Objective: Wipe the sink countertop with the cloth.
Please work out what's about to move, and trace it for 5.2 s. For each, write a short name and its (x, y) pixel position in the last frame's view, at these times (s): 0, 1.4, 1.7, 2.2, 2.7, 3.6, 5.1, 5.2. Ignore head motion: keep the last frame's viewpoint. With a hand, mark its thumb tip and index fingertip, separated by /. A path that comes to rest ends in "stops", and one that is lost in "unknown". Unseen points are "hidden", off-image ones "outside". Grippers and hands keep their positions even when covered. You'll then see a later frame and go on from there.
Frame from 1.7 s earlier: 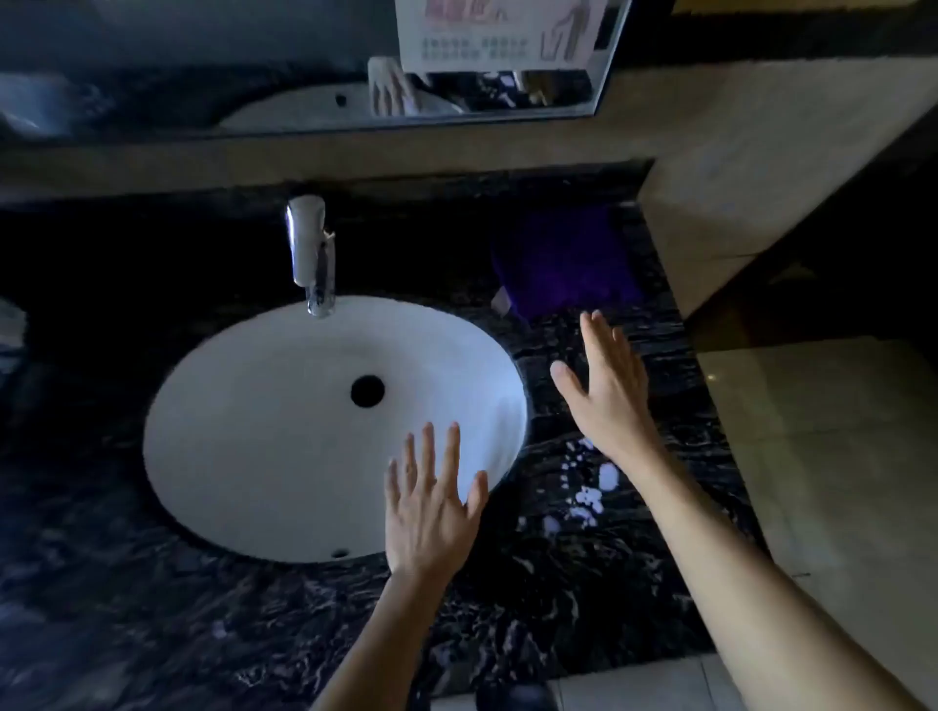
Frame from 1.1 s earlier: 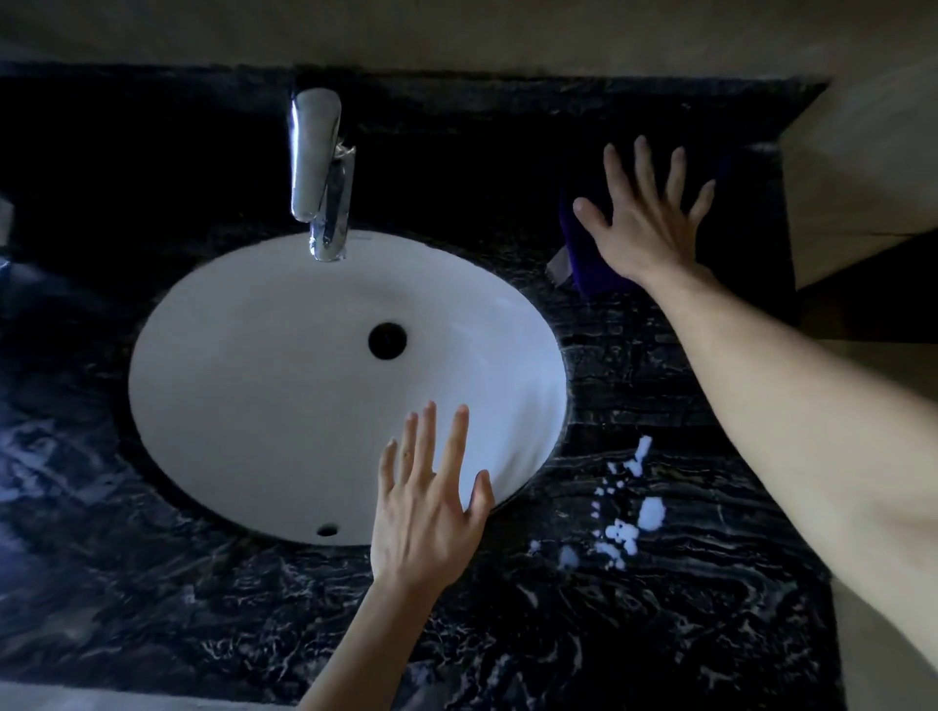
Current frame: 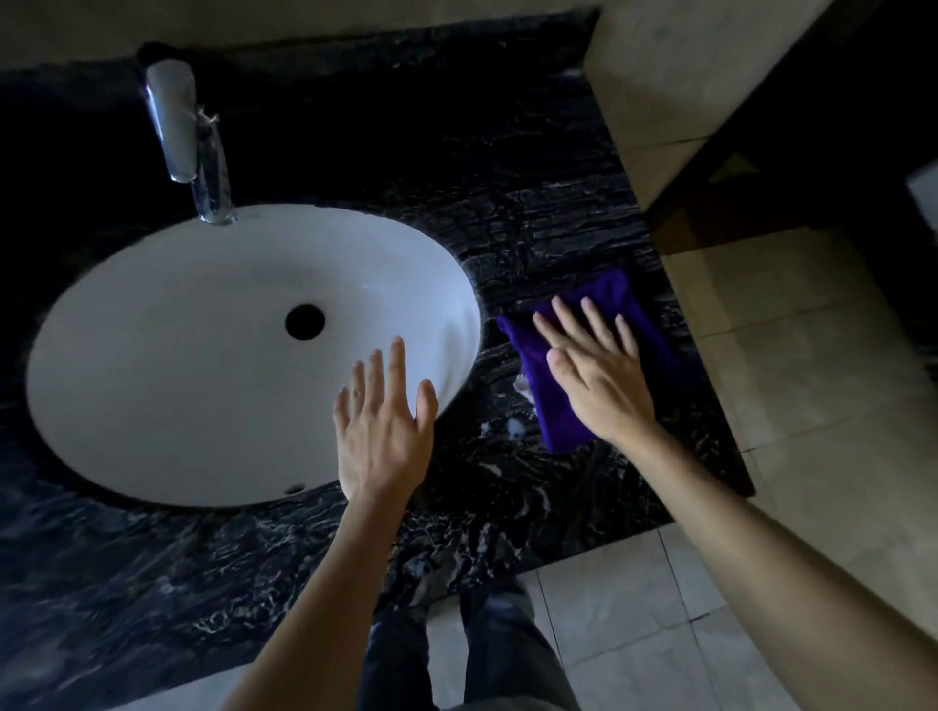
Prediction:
purple cloth: (594, 362) (581, 354) (608, 339) (586, 363) (513, 493) (402, 536) (269, 587) (219, 610)
left hand: (424, 382)/(393, 340) (399, 408)/(379, 391) (405, 410)/(387, 393) (400, 416)/(391, 401) (410, 410)/(403, 407) (163, 522)/(173, 501) (138, 528)/(159, 505) (135, 530)/(159, 503)
right hand: (554, 346)/(541, 316) (518, 348)/(522, 302) (541, 332)/(552, 286) (532, 351)/(540, 306) (445, 485)/(452, 432) (355, 521)/(374, 453) (236, 567)/(250, 503) (180, 605)/(180, 539)

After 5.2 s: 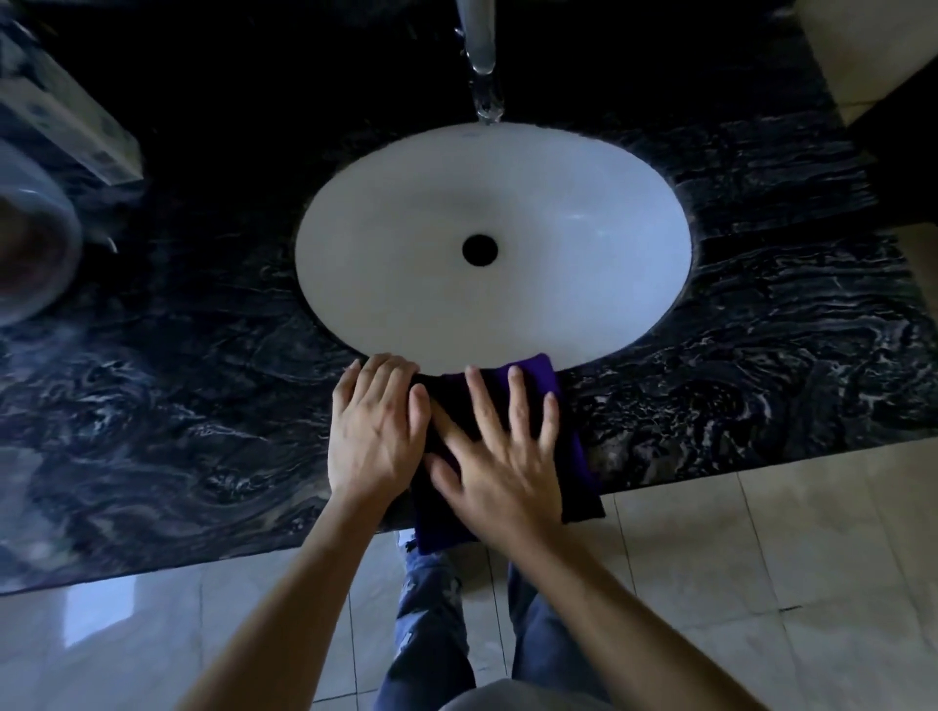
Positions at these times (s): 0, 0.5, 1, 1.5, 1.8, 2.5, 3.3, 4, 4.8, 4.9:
purple cloth: (501, 452) (584, 434) (295, 352) (174, 468) (194, 352) (177, 335) (184, 262) (203, 242) (277, 344) (248, 293)
left hand: (412, 383)/(410, 372) (340, 390)/(335, 363) (139, 440)/(141, 413) (33, 497)/(44, 468) (88, 482)/(49, 463) (68, 486)/(42, 470) (167, 304)/(132, 302) (169, 302)/(138, 305) (141, 306)/(125, 296) (151, 310)/(135, 299)
right hand: (436, 457)/(433, 403) (523, 429)/(541, 375) (246, 364)/(227, 314) (115, 531)/(72, 491) (147, 375)/(132, 337) (137, 357)/(115, 322) (139, 288)/(109, 255) (132, 260)/(110, 228) (243, 393)/(197, 353) (225, 333)/(184, 301)

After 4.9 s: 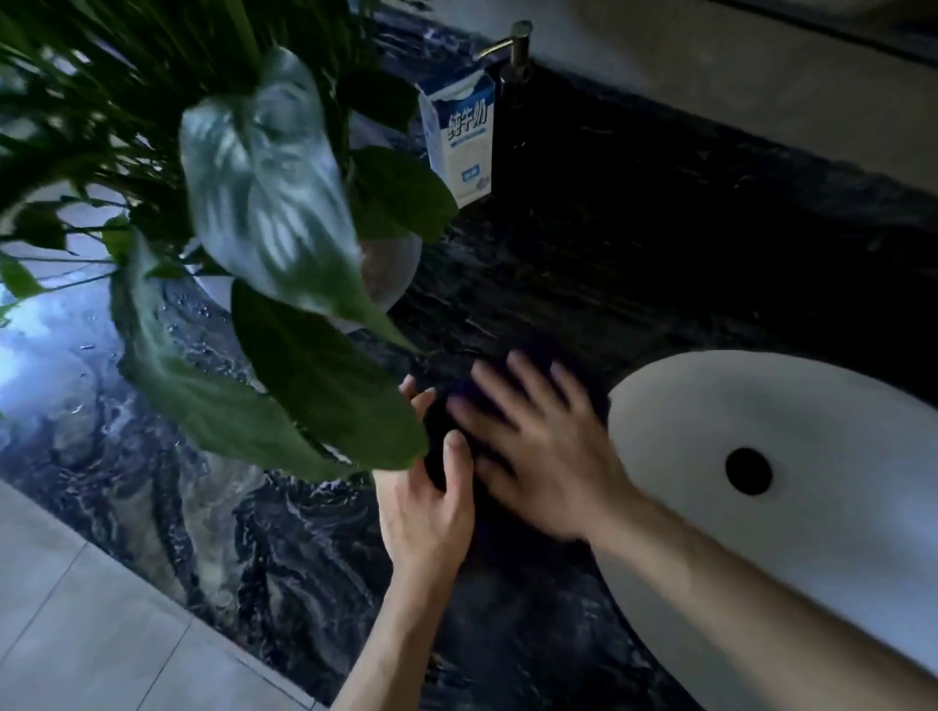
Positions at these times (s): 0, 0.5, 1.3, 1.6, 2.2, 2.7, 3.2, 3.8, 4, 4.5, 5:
purple cloth: (525, 432) (524, 532) (636, 278) (819, 321) (738, 300) (672, 272) (637, 290) (769, 312) (625, 296) (541, 610) outside
left hand: (448, 429)/(431, 389) (394, 424)/(382, 381) (583, 301)/(562, 256) (615, 283)/(587, 232) (620, 273)/(579, 220) (614, 254)/(573, 207) (584, 269)/(554, 225) (599, 261)/(567, 228) (562, 267)/(542, 231) (484, 564)/(469, 503) outside
right hand: (481, 461)/(461, 399) (470, 551)/(459, 477) (587, 259)/(588, 213) (785, 288)/(803, 252) (697, 262)/(709, 222) (623, 239)/(645, 197) (585, 286)/(573, 244) (711, 272)/(744, 229) (570, 275)/(583, 222) (448, 605)/(468, 528) outside

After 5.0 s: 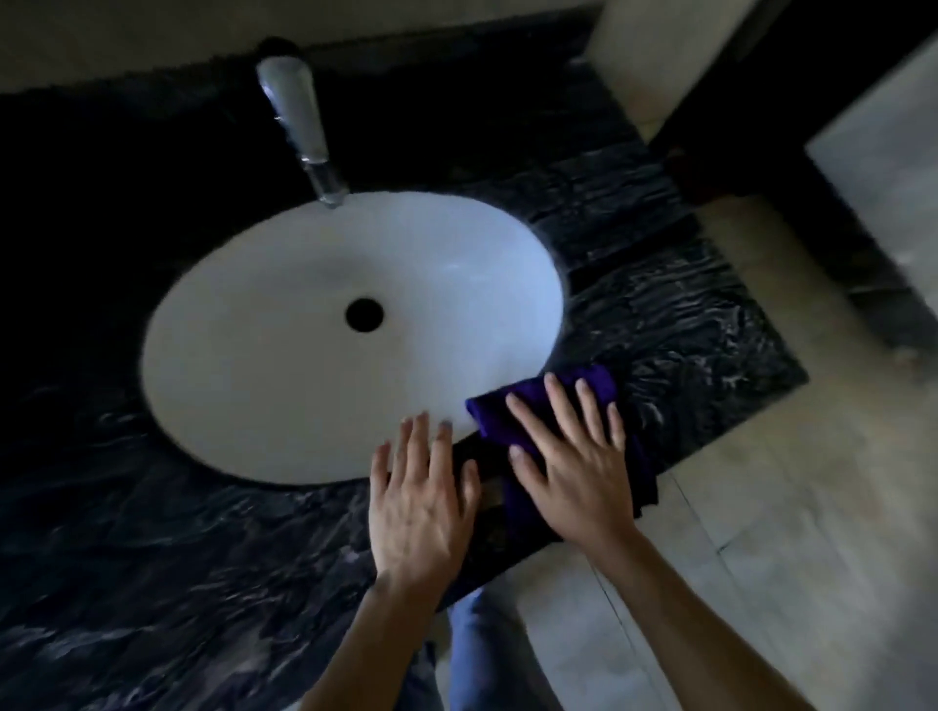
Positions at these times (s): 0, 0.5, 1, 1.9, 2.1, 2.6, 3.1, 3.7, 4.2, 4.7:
purple cloth: (564, 452) (620, 293) (622, 438) (705, 329) (718, 291) (639, 268) (610, 318) (635, 310) (678, 237) (627, 188)
left hand: (463, 461)/(438, 433) (593, 345)/(556, 335) (596, 348)/(558, 343) (619, 321)/(561, 308) (615, 322)/(558, 308) (609, 307)/(571, 302) (613, 300)/(567, 319) (600, 288)/(569, 291) (600, 258)/(556, 263) (574, 214)/(525, 224)
right hand: (516, 450)/(515, 398) (585, 284)/(593, 243) (563, 427)/(585, 381) (664, 307)/(674, 275) (684, 266)/(698, 244) (601, 262)/(605, 224) (563, 333)/(568, 283) (593, 313)/(603, 272) (642, 222)/(649, 197) (588, 187)/(585, 154)

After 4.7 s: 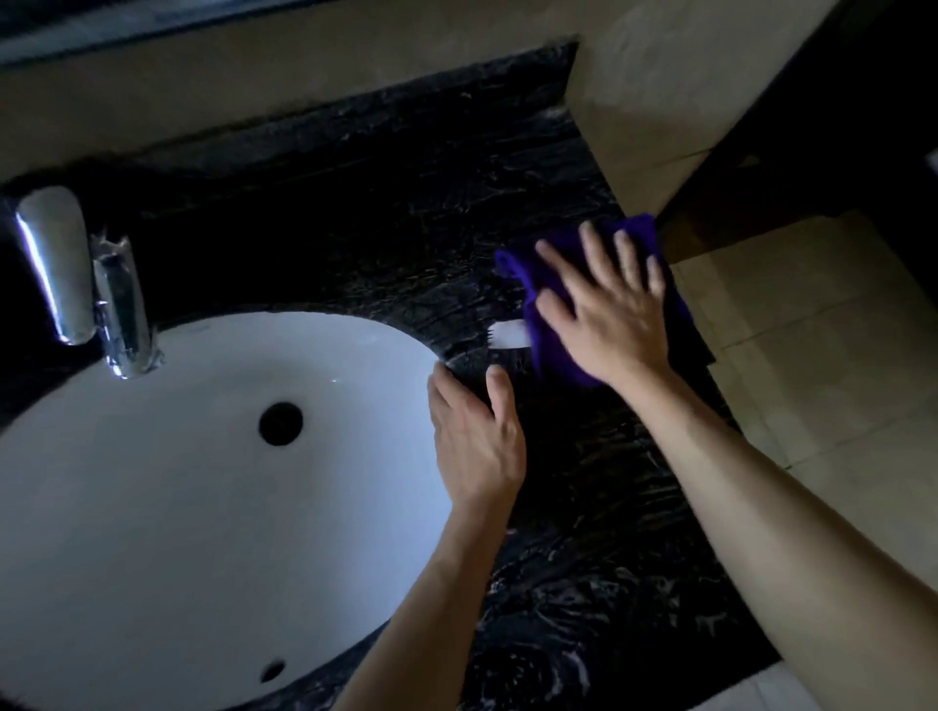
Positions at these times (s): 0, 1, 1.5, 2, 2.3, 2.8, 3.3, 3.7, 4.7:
purple cloth: (598, 303) (553, 331) (478, 259) (434, 260) (277, 281) (400, 277) (370, 256) (278, 275) (432, 237)
left hand: (493, 367)/(449, 353) (482, 361)/(444, 346) (251, 404)/(244, 385) (66, 319)/(9, 284) (61, 318)/(6, 282) (60, 317)/(8, 281) (55, 317)/(5, 284) (136, 314)/(110, 264) (304, 255)/(286, 219)
right hand: (541, 302)/(546, 252) (495, 357)/(494, 295) (420, 262)/(419, 210) (368, 256)/(381, 204) (210, 285)/(211, 239) (334, 282)/(352, 232) (309, 243)/(309, 199) (212, 274)/(212, 230) (368, 239)/(375, 190)

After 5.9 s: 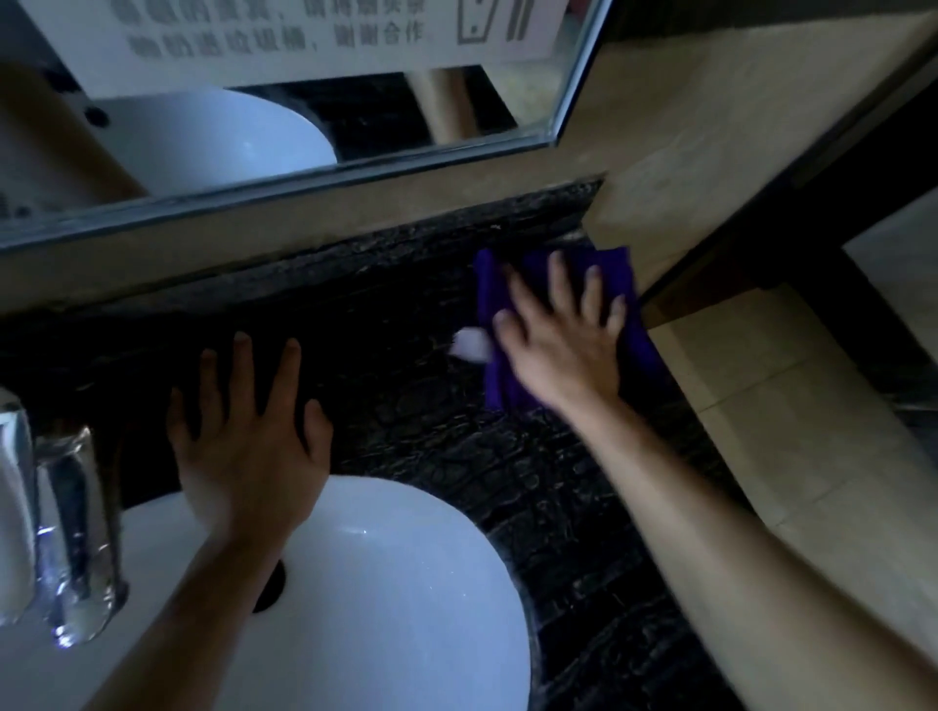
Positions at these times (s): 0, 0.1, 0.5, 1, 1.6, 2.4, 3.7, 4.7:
purple cloth: (564, 328) (471, 405) (565, 304) (609, 354) (614, 448) (501, 364) (591, 430) (596, 555)
left hand: (300, 400)/(275, 347) (300, 402)/(275, 348) (298, 402)/(273, 346) (297, 406)/(272, 351) (295, 405)/(273, 348) (308, 397)/(264, 349) (433, 428)/(407, 372) outside
right hand: (497, 320)/(508, 276) (401, 412)/(401, 350) (523, 289)/(525, 260) (562, 333)/(570, 287) (557, 432)/(561, 374) (429, 363)/(450, 300) (536, 446)/(539, 381) (533, 578)/(530, 499)

